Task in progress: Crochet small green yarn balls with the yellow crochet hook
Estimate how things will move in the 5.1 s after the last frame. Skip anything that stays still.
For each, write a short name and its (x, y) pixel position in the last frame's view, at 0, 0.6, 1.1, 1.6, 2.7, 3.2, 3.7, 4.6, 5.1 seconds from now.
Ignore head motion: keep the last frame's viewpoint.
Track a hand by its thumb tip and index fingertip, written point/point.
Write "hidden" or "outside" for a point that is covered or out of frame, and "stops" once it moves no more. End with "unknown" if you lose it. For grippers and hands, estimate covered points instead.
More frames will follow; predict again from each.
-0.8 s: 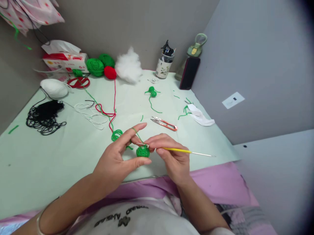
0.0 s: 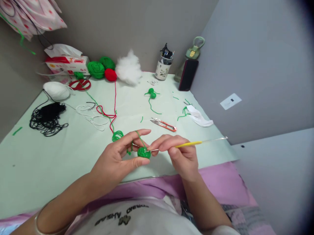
yellow crochet hook: (188, 144) (182, 205) (195, 157) (164, 96) (147, 101) (148, 105) (148, 107) (148, 90) (142, 90)
small green crocheted ball: (144, 153) (145, 149) (147, 131) (130, 112) (131, 115) (133, 116) (134, 119) (122, 106) (119, 104)
green yarn strand: (117, 136) (114, 136) (116, 114) (108, 102) (125, 122) (125, 122) (124, 124) (112, 116) (111, 115)
left hand: (150, 156)/(148, 131) (152, 151)/(148, 123) (153, 130)/(155, 111) (134, 112)/(134, 98) (133, 115)/(135, 107) (134, 114)/(138, 109) (136, 117)/(136, 113) (126, 102)/(130, 96) (114, 93)/(123, 91)
right hand: (169, 149)/(159, 151) (154, 160)/(145, 164) (161, 139)/(154, 128) (148, 104)/(140, 100) (141, 104)/(138, 104) (138, 112)/(132, 107) (138, 112)/(130, 104) (129, 93)/(124, 91) (127, 91)/(122, 90)

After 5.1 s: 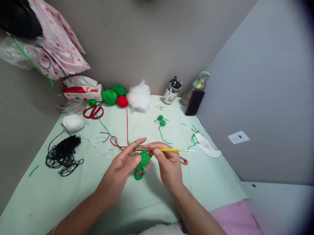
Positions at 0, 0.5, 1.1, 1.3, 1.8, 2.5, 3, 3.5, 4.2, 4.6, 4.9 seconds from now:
yellow crochet hook: (169, 150) (171, 141) (174, 142) (175, 141) (173, 149) (173, 146) (168, 175) (176, 152) (166, 172) (174, 166) (178, 159)
small green crocheted ball: (144, 158) (143, 154) (143, 155) (142, 156) (148, 155) (150, 151) (150, 160) (149, 156) (145, 163) (149, 162) (148, 163)
green yarn strand: (139, 174) (141, 168) (141, 167) (142, 167) (143, 169) (143, 167) (146, 170) (145, 169) (140, 165) (143, 167) (143, 151)
left hand: (142, 151)/(144, 138) (143, 146)/(144, 132) (146, 153)/(144, 133) (143, 151)/(147, 137) (153, 158)/(148, 135) (149, 151)/(150, 140) (151, 149)/(153, 140) (152, 153)/(151, 138) (150, 149)/(146, 135) (152, 151)/(150, 138) (150, 152)/(153, 141)
right hand: (154, 148)/(149, 147) (161, 141)/(155, 141) (161, 143)/(157, 143) (165, 140)/(160, 143) (157, 148)/(153, 146) (159, 145)/(155, 144) (157, 158)/(149, 153) (158, 148)/(152, 148) (153, 157)/(147, 150) (155, 157)/(150, 151) (159, 155)/(156, 151)

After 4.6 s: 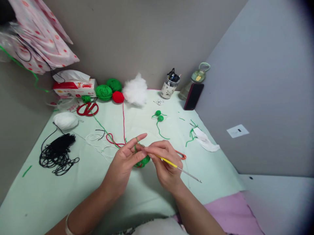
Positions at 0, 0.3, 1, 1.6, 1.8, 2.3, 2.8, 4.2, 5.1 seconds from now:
yellow crochet hook: (170, 163) (175, 156) (183, 155) (170, 156) (159, 176) (171, 156) (166, 163) (181, 154) (175, 149)
small green crocheted ball: (145, 160) (144, 161) (141, 160) (144, 161) (143, 163) (140, 164) (144, 155) (141, 165) (137, 166)
green yarn strand: (138, 164) (139, 148) (140, 171) (136, 165) (140, 144) (138, 144) (131, 155) (137, 147) (140, 169)
left hand: (148, 149)/(146, 134) (146, 149)/(149, 138) (146, 149)/(148, 141) (148, 148)/(146, 137) (147, 150)/(149, 140) (146, 149)/(148, 139) (146, 150)/(143, 136) (147, 152)/(149, 143) (145, 152)/(146, 144)
right hand: (150, 154)/(144, 149) (155, 152)/(151, 149) (163, 151)/(158, 148) (151, 152)/(145, 149) (149, 159)/(139, 154) (152, 153)/(148, 151) (149, 153)/(142, 151) (162, 151)/(157, 150) (161, 148)/(157, 150)

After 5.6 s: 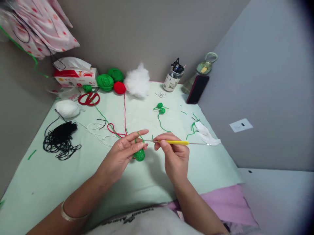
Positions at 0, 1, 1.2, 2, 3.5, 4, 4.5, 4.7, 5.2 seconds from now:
yellow crochet hook: (177, 142) (84, 115) (95, 122) (125, 122) (157, 135) (168, 124) (166, 129) (166, 124) (148, 140)
small green crocheted ball: (140, 155) (120, 142) (126, 137) (123, 131) (126, 143) (134, 131) (134, 132) (133, 132) (141, 137)
orange thread snips: hidden (170, 138) (168, 140) (154, 141) (150, 133) stops
green yarn strand: (138, 138) (131, 146) (135, 147) (131, 145) (113, 127) (132, 150) (132, 151) (133, 151) (131, 153)
left hand: (147, 142)/(148, 131) (114, 122)/(111, 130) (119, 125)/(117, 132) (126, 125)/(125, 131) (137, 146)/(135, 148) (136, 132)/(140, 128) (136, 128)/(138, 133) (134, 126)/(139, 138) (143, 135)/(141, 144)
right hand: (160, 140)/(156, 140) (174, 142)/(170, 144) (170, 135)/(165, 142) (150, 144)/(150, 145) (144, 138)/(145, 146) (157, 123)/(155, 130) (154, 128)/(151, 137) (159, 123)/(151, 128) (138, 142)/(133, 137)

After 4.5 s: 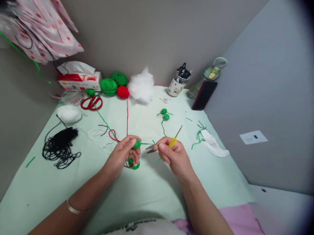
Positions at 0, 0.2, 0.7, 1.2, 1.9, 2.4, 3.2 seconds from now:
yellow crochet hook: (172, 142) (172, 136) (151, 152) (178, 123) (145, 133) (133, 139) (163, 113)
small green crocheted ball: (137, 144) (136, 145) (144, 151) (173, 125) (168, 124) stops
green yarn strand: (134, 164) (135, 164) (133, 166) (127, 163) (110, 153) (113, 138) (138, 124)
red yarn strand: (115, 137) (115, 137) (115, 137) (122, 168) (114, 155) (103, 153) (122, 124)
left hand: (139, 138)/(141, 143) (137, 136)/(141, 149) (146, 147)/(144, 156) (117, 129)/(127, 132) (92, 118)/(102, 120) (99, 98)/(109, 102) (119, 128)/(124, 122)
right hand: (159, 142)/(155, 150) (164, 135)/(155, 139) (140, 154)/(136, 148) (172, 125)/(171, 123) (143, 135)/(139, 130) (112, 148)/(119, 146) (154, 113)/(155, 121)

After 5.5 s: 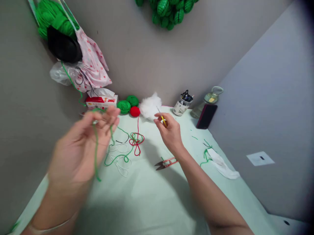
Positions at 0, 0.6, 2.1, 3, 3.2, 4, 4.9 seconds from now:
yellow crochet hook: (163, 119) (154, 156) (169, 153) (180, 150) (176, 150) (175, 151) (186, 147)
green yarn strand: (112, 138) (138, 145) (148, 145) (156, 144) (150, 144) (153, 145) (154, 145)
left hand: (93, 109)/(100, 115) (134, 130)/(138, 138) (144, 138)/(147, 144) (149, 138)/(151, 143) (145, 136)/(147, 139) (151, 140)/(151, 144) (149, 139)/(149, 142)
right hand: (153, 121)/(155, 117) (139, 156)/(145, 157) (159, 148)/(155, 149) (169, 143)/(168, 142) (166, 144)/(163, 145) (163, 146)/(163, 148) (176, 144)/(174, 144)

